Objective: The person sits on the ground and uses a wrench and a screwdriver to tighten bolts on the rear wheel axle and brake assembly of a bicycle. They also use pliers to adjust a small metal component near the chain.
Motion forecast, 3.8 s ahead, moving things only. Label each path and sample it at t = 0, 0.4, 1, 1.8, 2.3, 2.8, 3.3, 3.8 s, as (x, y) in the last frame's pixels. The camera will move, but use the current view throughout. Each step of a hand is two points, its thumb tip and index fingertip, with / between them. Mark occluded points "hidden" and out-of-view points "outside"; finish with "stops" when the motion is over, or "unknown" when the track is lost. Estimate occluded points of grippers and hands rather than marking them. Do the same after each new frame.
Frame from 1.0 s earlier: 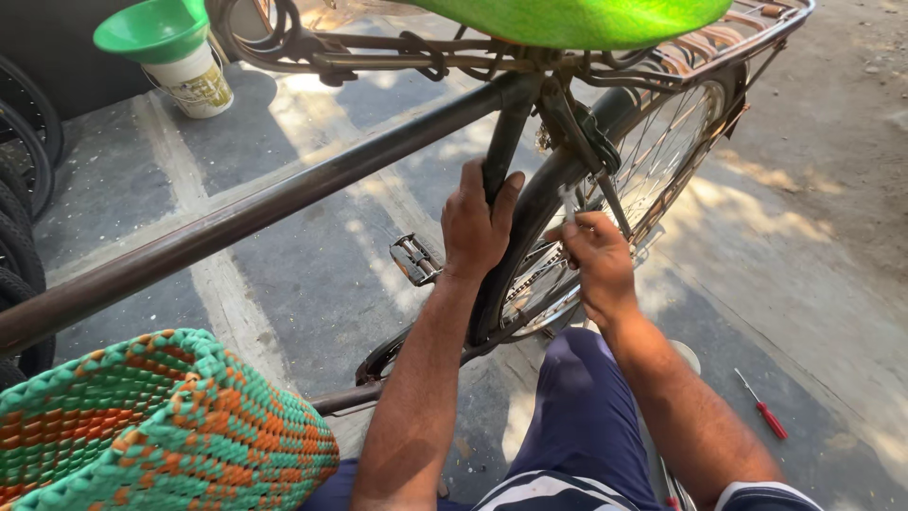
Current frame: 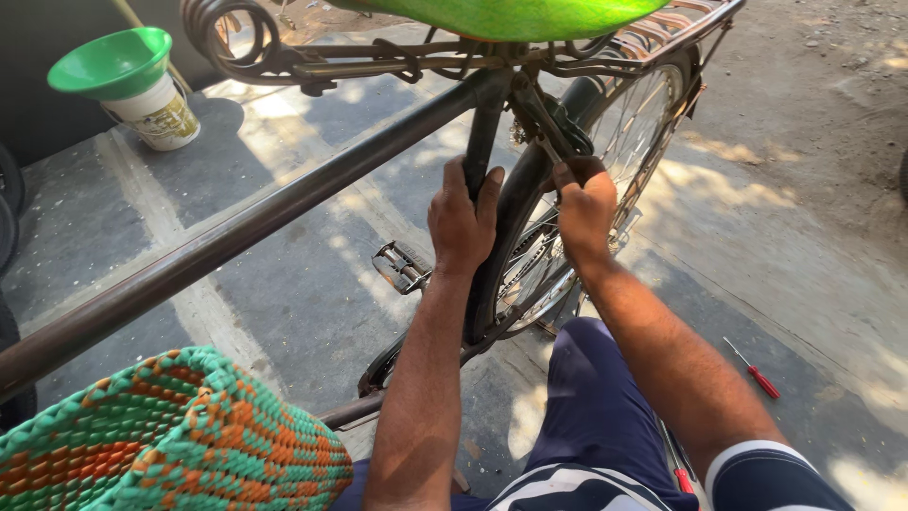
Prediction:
small silver open-ended wrench: (555, 160) (534, 182) (532, 186) (513, 154) (537, 205) (541, 240) (540, 243) (531, 205)
right hand: (561, 167)/(557, 167) (537, 186)/(537, 187) (527, 197)/(523, 200) (508, 146)/(510, 152) (544, 216)/(542, 216) (546, 246)/(543, 233) (545, 245)/(535, 240) (526, 206)/(523, 215)

